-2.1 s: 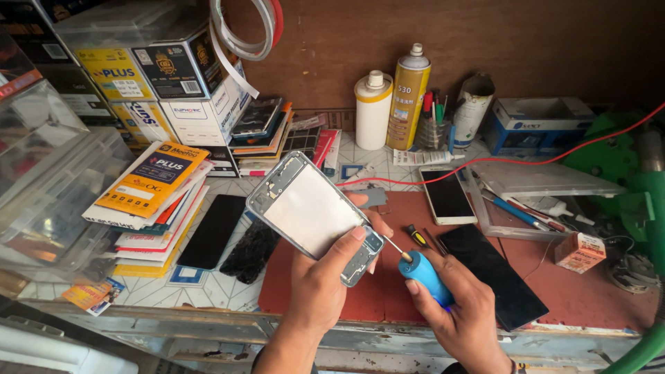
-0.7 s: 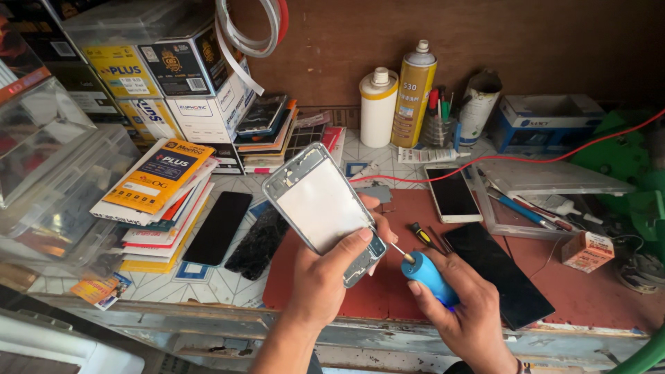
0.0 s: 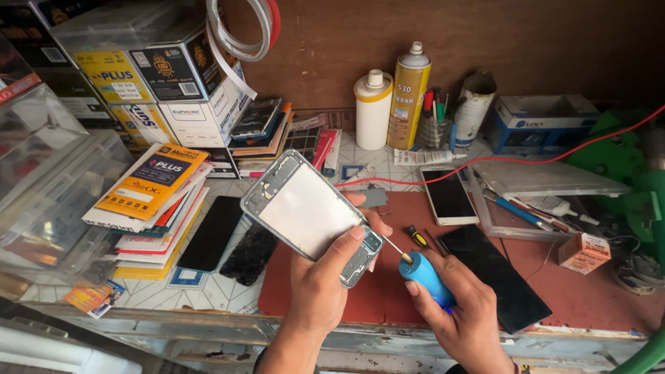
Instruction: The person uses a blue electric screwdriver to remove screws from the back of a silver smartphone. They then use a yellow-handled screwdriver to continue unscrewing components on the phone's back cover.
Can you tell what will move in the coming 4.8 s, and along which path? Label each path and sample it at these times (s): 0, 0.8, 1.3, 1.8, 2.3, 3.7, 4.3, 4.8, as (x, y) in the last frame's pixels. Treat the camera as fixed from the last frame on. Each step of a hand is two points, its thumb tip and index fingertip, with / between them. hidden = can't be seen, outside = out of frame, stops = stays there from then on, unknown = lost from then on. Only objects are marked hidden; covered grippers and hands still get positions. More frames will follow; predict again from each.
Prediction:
silver disassembled smartphone: (311, 216) (306, 217) (312, 215) (315, 216) (315, 217) (316, 216) (326, 226) (330, 227)
left hand: (356, 231)/(358, 199) (352, 229)/(353, 200) (357, 229)/(358, 202) (361, 228)/(361, 200) (361, 231)/(360, 200) (360, 231)/(362, 199) (369, 239)/(372, 211) (371, 240)/(374, 213)

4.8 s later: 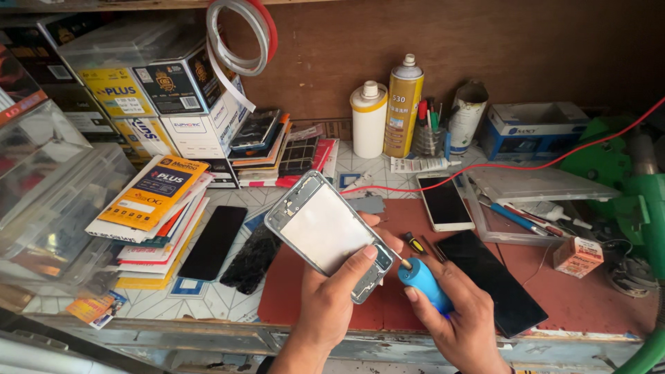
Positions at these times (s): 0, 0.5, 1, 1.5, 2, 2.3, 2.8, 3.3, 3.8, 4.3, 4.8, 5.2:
silver disassembled smartphone: (328, 235) (336, 239) (337, 241) (338, 241) (338, 240) (341, 240) (333, 237) stops
left hand: (369, 247)/(371, 220) (373, 254)/(377, 226) (372, 255)/(378, 227) (374, 255)/(379, 227) (373, 254)/(379, 227) (380, 254)/(383, 226) (371, 250)/(374, 222) stops

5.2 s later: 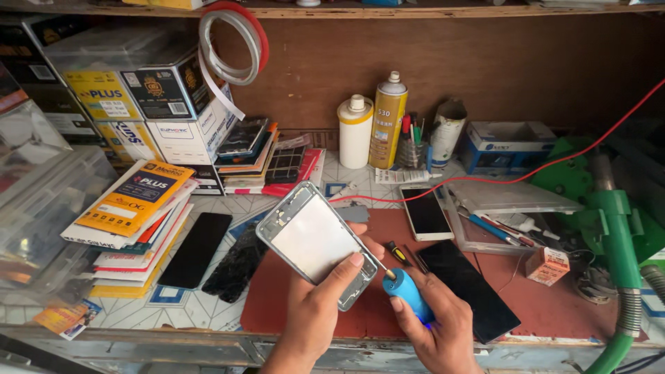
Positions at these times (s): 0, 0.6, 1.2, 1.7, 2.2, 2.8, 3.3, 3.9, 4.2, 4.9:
silver disassembled smartphone: (316, 244) (323, 247) (323, 249) (328, 253) (329, 254) (319, 246) (323, 249) (328, 251) stops
left hand: (356, 258)/(359, 230) (361, 259)/(365, 233) (359, 261)/(363, 233) (362, 266)/(366, 238) (364, 267)/(369, 240) (355, 259)/(361, 231) (359, 261)/(364, 234) (363, 264)/(368, 234) (362, 266)/(368, 238) (361, 269)/(368, 242)

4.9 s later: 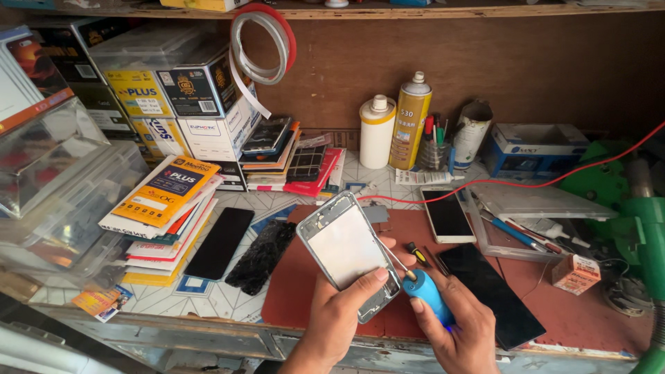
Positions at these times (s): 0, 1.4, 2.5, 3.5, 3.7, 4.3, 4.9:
silver disassembled smartphone: (348, 255) (350, 261) (339, 268) (354, 272) (357, 270) (351, 270) (351, 270)
blue electric screwdriver: (428, 298) (430, 298) (435, 291) (428, 301) (427, 299) (496, 270) (491, 249)
left hand: (381, 269)/(388, 242) (379, 282)/(390, 250) (340, 259)/(328, 246) (347, 258)/(360, 244) (349, 258)/(352, 247) (332, 244)/(333, 234) (344, 233)/(325, 248)
right hand: (414, 299)/(425, 270) (417, 301)/(427, 274) (423, 290)/(436, 266) (413, 301)/(419, 272) (412, 298)/(421, 271) (482, 274)/(492, 243) (474, 246)/(504, 227)

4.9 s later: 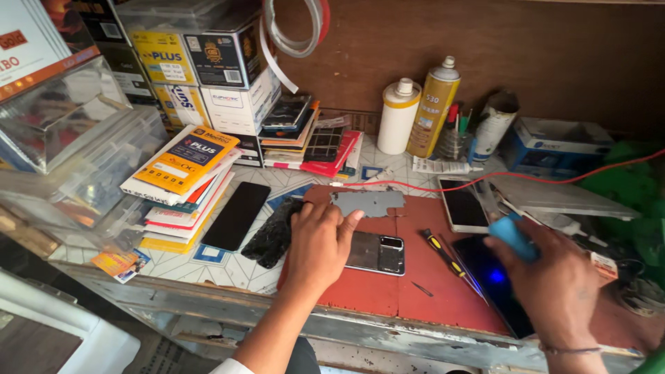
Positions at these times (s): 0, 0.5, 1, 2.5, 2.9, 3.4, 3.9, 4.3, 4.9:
silver disassembled smartphone: (364, 251) (367, 252) (369, 256) (373, 252) (373, 251) (373, 242) (373, 242) (392, 260) (382, 251)
blue electric screwdriver: (513, 239) (497, 240) (518, 260) stops
yellow and black screwdriver: (435, 244) (435, 244) (432, 239) (449, 228) (447, 232) (454, 229) (451, 224) (464, 223) (465, 223)
small black phone component: (392, 242) (392, 242) (392, 242) (392, 242) (392, 242) (392, 229) (363, 203) (356, 220) (343, 251)
left hand: (360, 215)/(339, 228) (382, 259)/(359, 241) (377, 281)/(371, 237) (385, 281)/(375, 233) (383, 280)/(375, 232) (383, 245)/(370, 223) (358, 223)/(338, 196) (386, 252)/(364, 227) (388, 263)/(364, 259)
right hand: (489, 238)/(521, 221) (479, 246)/(503, 221) (441, 250)/(448, 236) (433, 231)/(458, 204) (432, 236)/(462, 204) (445, 229)/(472, 201) (443, 231)/(451, 197) (455, 228)/(464, 199) (453, 228)/(472, 199)

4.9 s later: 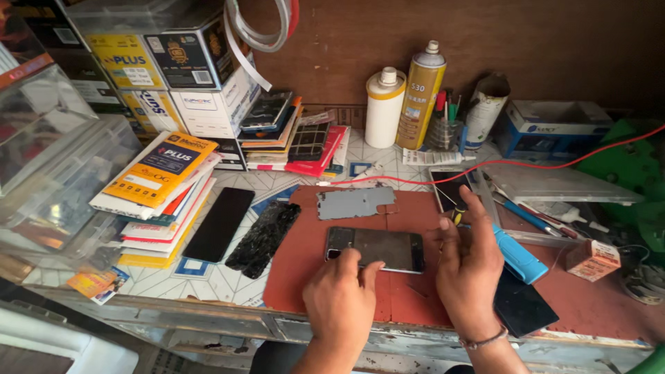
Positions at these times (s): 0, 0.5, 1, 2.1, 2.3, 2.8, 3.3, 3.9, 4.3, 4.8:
silver disassembled smartphone: (374, 250) (375, 247) (375, 247) (378, 251) (377, 251) (372, 250) (372, 250) (381, 254) (378, 254) (384, 268)
yellow and black screwdriver: (457, 218) (459, 218) (459, 218) (455, 218) (455, 218) (412, 219) (414, 215) (422, 236) (427, 229) (412, 234)
small black phone component: (334, 253) (336, 255) (336, 255) hidden hidden (345, 195) (374, 231) (342, 201) stops
left hand: (381, 262)/(356, 260) (428, 315)/(414, 294) (404, 290)/(405, 258) (355, 275)/(346, 249) (353, 274)/(344, 248) (353, 197)/(352, 190) (425, 222)/(389, 241) (375, 219)/(355, 230) (355, 243)/(351, 226) (366, 300)/(369, 242)
right hand: (446, 223)/(464, 191) (449, 221)/(469, 191) (448, 223)/(466, 191) (442, 223)/(459, 190) (443, 223)/(460, 191) (410, 234)/(419, 200) (420, 239)/(424, 208) (415, 249)/(419, 220) (422, 237)/(427, 221) (405, 244)/(406, 226)

